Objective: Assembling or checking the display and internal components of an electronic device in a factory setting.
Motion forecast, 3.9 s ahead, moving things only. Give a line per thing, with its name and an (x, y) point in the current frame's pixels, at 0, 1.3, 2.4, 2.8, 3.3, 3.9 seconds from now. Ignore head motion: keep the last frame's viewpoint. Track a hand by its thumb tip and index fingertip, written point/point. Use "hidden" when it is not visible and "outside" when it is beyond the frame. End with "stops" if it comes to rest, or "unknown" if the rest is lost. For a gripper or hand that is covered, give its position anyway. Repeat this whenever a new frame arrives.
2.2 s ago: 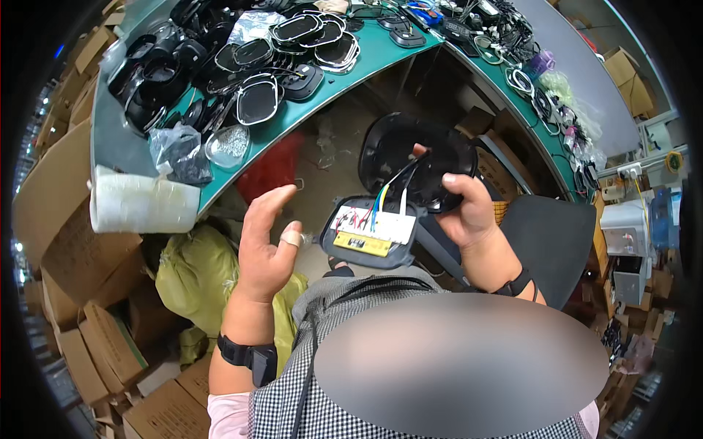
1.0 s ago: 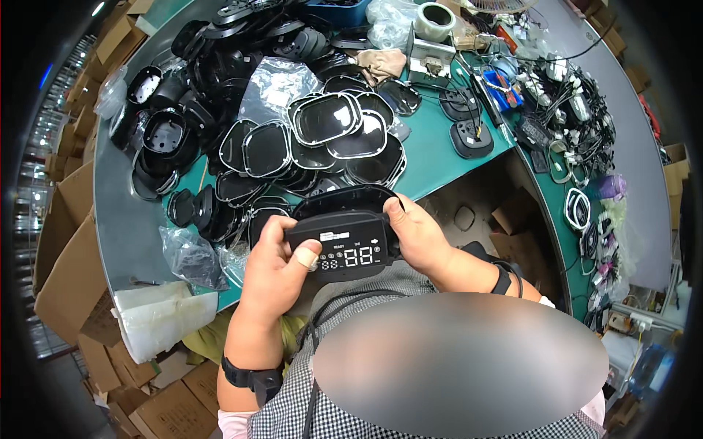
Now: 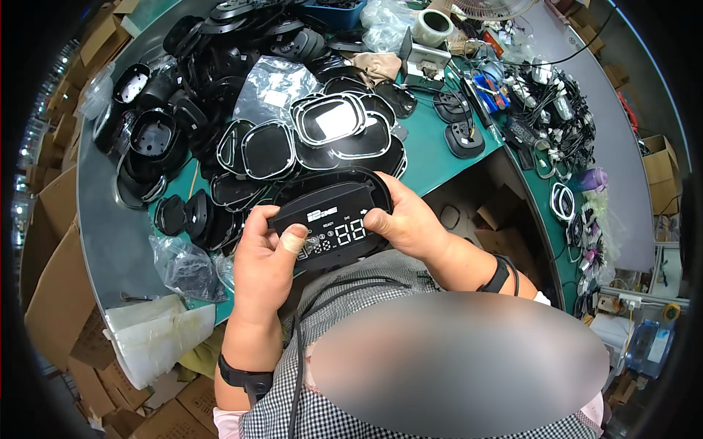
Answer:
black plastic back housing: (333, 184) (345, 179) (356, 211) (356, 202) (337, 178) (367, 183)
digital display module with wires: (326, 226) (351, 217) (360, 215) (360, 205) (343, 183) (366, 181)
clear silver-rimmed front cover: (326, 119) (326, 119) (326, 119) (328, 120) (404, 112) (367, 169)
left hand: (301, 227)/(291, 215) (323, 214)/(313, 194) (344, 220)/(343, 207) (347, 210)/(345, 198) (329, 184)/(320, 174) (350, 177)/(345, 169)
right hand: (366, 216)/(347, 184) (378, 209)/(376, 168) (381, 168)/(378, 164) (363, 134)/(360, 134) (437, 82)/(423, 86) (374, 145)/(370, 142)

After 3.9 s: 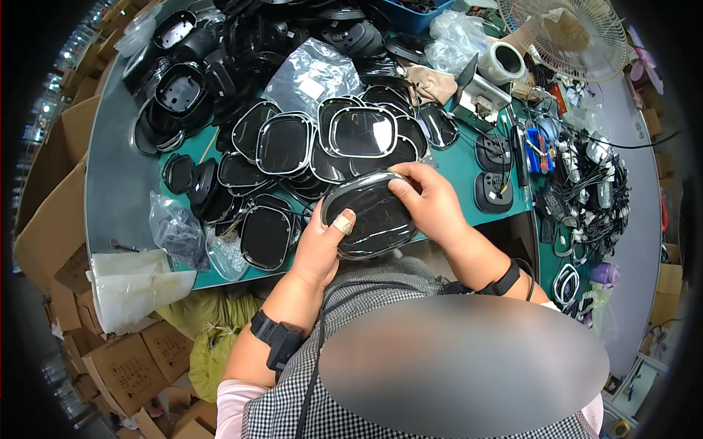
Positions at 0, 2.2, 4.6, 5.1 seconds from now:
black plastic back housing: (369, 219) (469, 244) (452, 175) (452, 175)
clear silver-rimmed front cover: (369, 213) (534, 259) hidden hidden
left hand: (352, 211)/(352, 195) (459, 293)/(471, 209) unknown
right hand: (390, 182)/(388, 175) (504, 259)/(518, 222) (358, 173)/(359, 168) (426, 142)/(423, 139)

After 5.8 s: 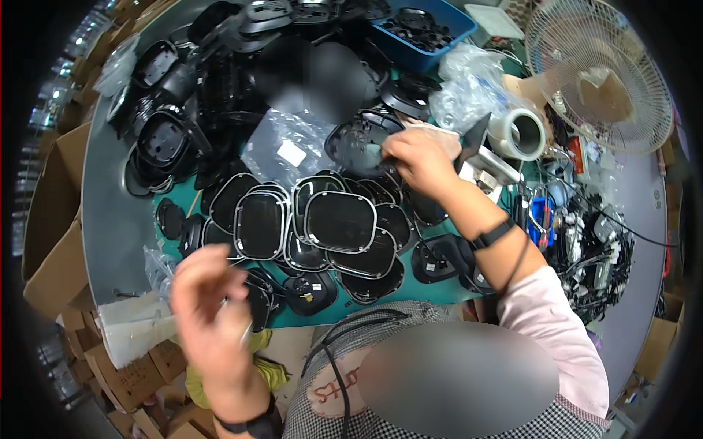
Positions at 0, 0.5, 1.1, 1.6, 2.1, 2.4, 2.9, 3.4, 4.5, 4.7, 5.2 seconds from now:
black plastic back housing: (364, 143) (317, 260) (398, 190) (404, 183) (498, 200) (490, 219) (489, 270) (492, 256) (439, 232) (423, 236) (342, 300)
digital display module with wires: (399, 233) (399, 233) (399, 233) (399, 233) (399, 233) (399, 233) (399, 233) (458, 194) (389, 345) (365, 382) (317, 390)
left hand: (223, 301)/(210, 275) (283, 256)/(288, 249) (193, 240)/(188, 233) (222, 217)/(217, 208) (228, 174)/(227, 161) (305, 185)/(305, 167) (401, 188)/(386, 178) (413, 108)/(410, 117) (400, 311)/(391, 326) (376, 319)/(368, 327) (327, 307)/(334, 322)
right hand: (390, 167)/(383, 158) (372, 261)/(360, 225) (410, 205)/(420, 175) (419, 191)/(428, 167) (509, 216)/(511, 204) (502, 233)/(503, 222) (503, 279)/(499, 268) (507, 266)/(504, 255) (452, 262)/(463, 215) (440, 268)/(446, 222) (376, 320)/(367, 290)

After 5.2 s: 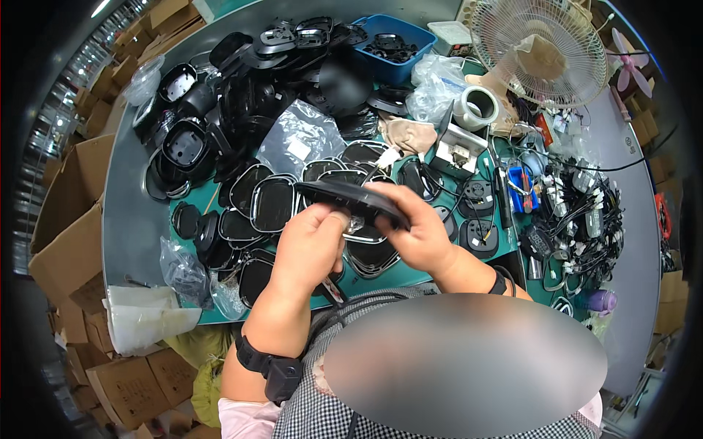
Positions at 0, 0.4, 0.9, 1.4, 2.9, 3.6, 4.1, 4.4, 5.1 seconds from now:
black plastic back housing: (351, 201) (338, 212) (423, 104) (351, 183) (340, 210) (316, 256) (341, 263) (335, 251) (333, 243)
digital display module with wires: (332, 290) (317, 261) (298, 219) (344, 229) (340, 232) (324, 270) (343, 266) (338, 261) (328, 241)
clear silver-rimmed front cover: (274, 204) (274, 204) (274, 204) (274, 204) (274, 204) (274, 204) (274, 200) (269, 204) (339, 237)
left hand: (339, 211)/(346, 228) (341, 225)/(336, 204) (300, 244)/(331, 224) (315, 234)/(307, 217) (323, 229)/(328, 209) (314, 277)/(315, 255) (346, 270)/(339, 252) (332, 264)/(325, 247) (310, 230)/(323, 222)
right hand: (380, 224)/(369, 185) (363, 249)/(340, 188) (481, 131)/(430, 89) (403, 169)/(364, 175) (372, 216)/(371, 189) (370, 217)/(385, 210) (274, 237)/(270, 226) (284, 209)/(280, 202) (369, 214)/(366, 211)

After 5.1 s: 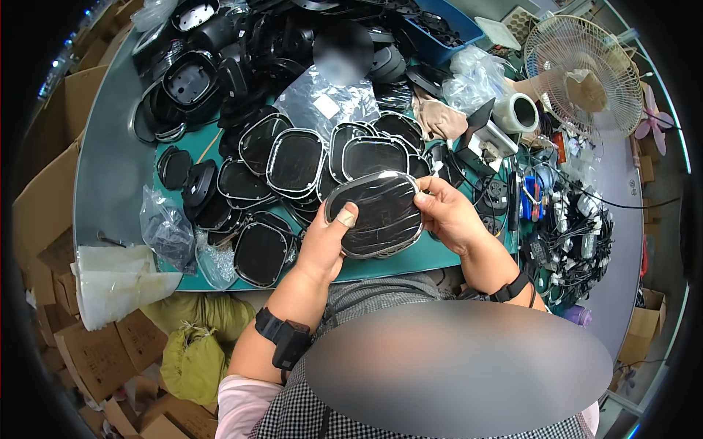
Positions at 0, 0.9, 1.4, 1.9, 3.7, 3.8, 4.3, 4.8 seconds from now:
black plastic back housing: (373, 219) (414, 227) (466, 258) (444, 256) (448, 242) stops
clear silver-rimmed front cover: (373, 213) (421, 237) hidden hidden hidden hidden hidden hidden
black plastic back housing: hidden hidden hidden hidden hidden hidden (421, 34) (444, 135)
left hand: (348, 201)/(357, 193) (405, 235)/(404, 206) (431, 267)/(449, 252) (424, 267)/(440, 258) (296, 240)/(294, 232) (301, 235)/(299, 227) (302, 228)/(299, 220) (359, 189)/(354, 172)
right hand: (415, 195)/(409, 191) (458, 203)/(431, 206) (451, 305)/(467, 280) (447, 284)/(442, 271) (396, 80)/(404, 71) (381, 59)/(395, 41) (412, 23)/(413, 16) (454, 140)/(440, 140)

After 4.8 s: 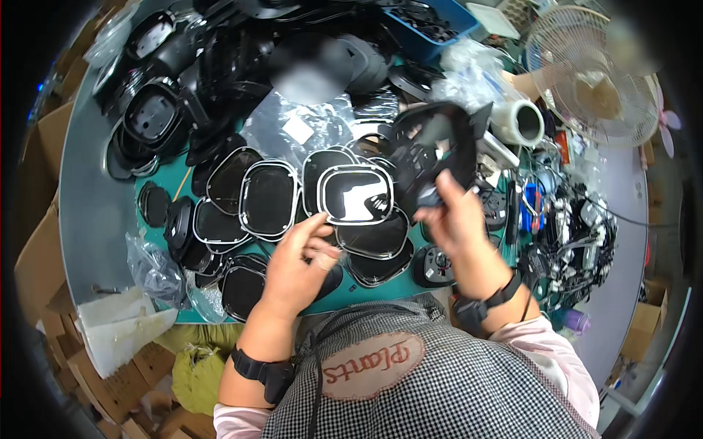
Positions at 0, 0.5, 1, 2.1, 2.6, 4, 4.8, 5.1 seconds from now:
black plastic back housing: (434, 154) (384, 267) (372, 108) (389, 123) (389, 123) (389, 123) (389, 123) hidden
stack of digital display modules: (533, 260) (533, 260) (533, 260) (533, 260) (533, 260) (526, 253) (593, 254) (609, 264)
left hand: (333, 246)/(327, 222) (370, 264)/(370, 255) (341, 255)/(339, 243) (417, 274)/(412, 264) (387, 318)/(381, 310) (445, 280)/(445, 277) (537, 278)/(536, 261) (614, 295)/(606, 267)
right hand: (444, 172)/(428, 170) (411, 261)/(401, 252) (403, 108)/(396, 111) (528, 273)/(540, 264) (453, 293)/(446, 278) (523, 269)/(536, 251) (586, 279)/(602, 256) (595, 289)/(614, 261)

